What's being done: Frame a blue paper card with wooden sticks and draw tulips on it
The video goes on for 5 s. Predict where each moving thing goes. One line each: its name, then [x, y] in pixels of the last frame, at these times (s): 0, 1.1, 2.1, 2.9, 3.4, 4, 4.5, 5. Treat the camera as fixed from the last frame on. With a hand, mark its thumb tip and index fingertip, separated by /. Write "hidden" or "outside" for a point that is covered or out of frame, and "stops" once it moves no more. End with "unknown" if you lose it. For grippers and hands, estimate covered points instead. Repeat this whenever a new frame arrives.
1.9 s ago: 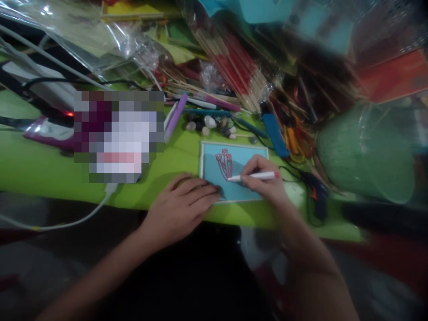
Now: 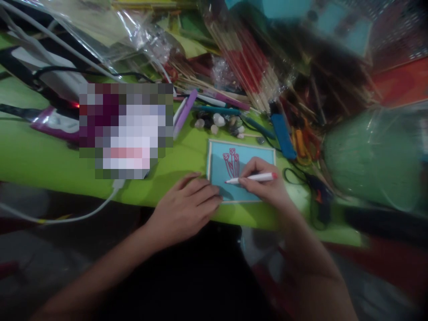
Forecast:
white marker with red end: [253, 178] [243, 170] [245, 171] [248, 174] [251, 175] [255, 176] [258, 177] [262, 176]
right hand: [237, 181]/[244, 181] [227, 173]/[233, 170] [229, 174]/[235, 172] [233, 177]/[239, 176] [236, 178]/[242, 178] [239, 179]/[245, 179] [243, 179]/[249, 180] [247, 179]/[252, 180]

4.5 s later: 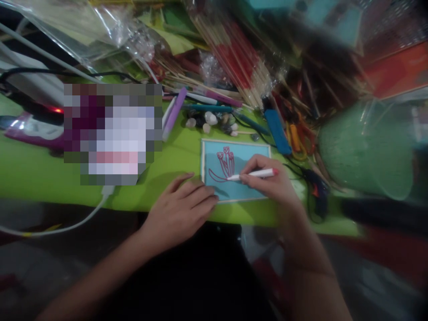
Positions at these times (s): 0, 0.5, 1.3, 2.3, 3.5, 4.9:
white marker with red end: [253, 175] [257, 174] [259, 173] [259, 174] [270, 167] [272, 163]
left hand: [212, 202]/[216, 201] [211, 202]/[217, 201] [211, 202]/[217, 200] [210, 202]/[217, 199] [211, 201]/[218, 200] [219, 208]/[232, 202]
right hand: [238, 178]/[244, 179] [242, 178]/[247, 178] [245, 177]/[250, 177] [245, 177]/[251, 177] [258, 166]/[262, 169] [258, 162]/[262, 165]

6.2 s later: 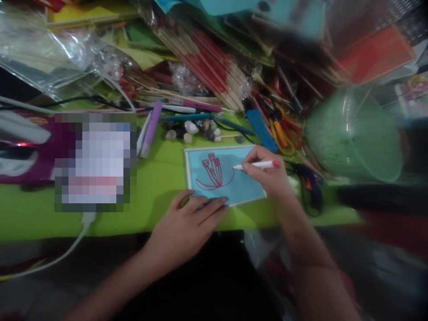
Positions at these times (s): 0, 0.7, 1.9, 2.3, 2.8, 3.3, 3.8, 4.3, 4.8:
white marker with red end: [257, 165] [255, 168] [251, 175] [249, 178] [246, 181] [253, 176] [247, 179] [296, 156] [316, 149]
left hand: [214, 218]/[226, 209] [214, 217]/[227, 208] [213, 218]/[227, 208] [214, 218]/[227, 208] [214, 219]/[227, 208] [213, 218]/[227, 208] [214, 218]/[227, 208] [211, 214]/[222, 207] [196, 220]/[209, 210]
right hand: [243, 165]/[246, 168] [242, 168]/[246, 171] [236, 177]/[241, 181] [233, 181]/[239, 184] [231, 184]/[236, 187] [237, 177]/[242, 181] [231, 182]/[237, 185] [290, 146]/[285, 152] [317, 133]/[305, 143]

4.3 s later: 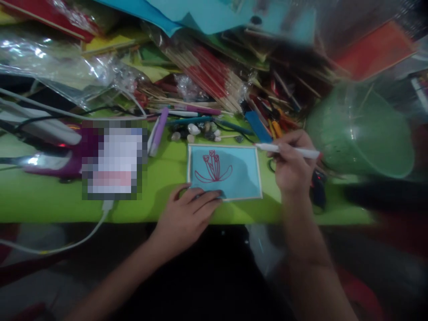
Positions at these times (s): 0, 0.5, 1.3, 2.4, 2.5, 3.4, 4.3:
white marker with red end: [288, 150] [308, 143] [302, 143] [289, 148] [288, 149] [274, 152] [270, 149]
blue paper card framed with wooden sticks: [224, 172] [224, 172] [223, 173] [212, 175] [212, 174] [205, 179] [209, 176]
left hand: [211, 207]/[222, 201] [198, 213]/[210, 205] [195, 217]/[209, 204] [225, 221]/[235, 209] [226, 217]/[237, 205] [179, 164]/[180, 144] [244, 224]/[248, 197]
right hand: [281, 141]/[279, 147] [307, 128]/[298, 139] [297, 132]/[292, 138] [279, 142]/[279, 142] [278, 143]/[279, 143] [264, 149]/[265, 145] [265, 143]/[261, 144]

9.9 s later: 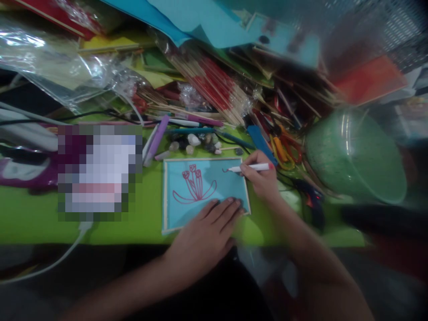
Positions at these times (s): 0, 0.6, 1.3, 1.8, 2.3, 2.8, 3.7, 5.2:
white marker with red end: [251, 168] [252, 165] [250, 163] [250, 164] [253, 164] [254, 162] [256, 165] [258, 163]
right hand: [241, 166]/[245, 168] [242, 163]/[247, 166] [240, 160]/[245, 163] [240, 161]/[245, 164] [243, 161]/[248, 164] [245, 159]/[249, 162] [246, 162]/[251, 165] [249, 159]/[254, 164]

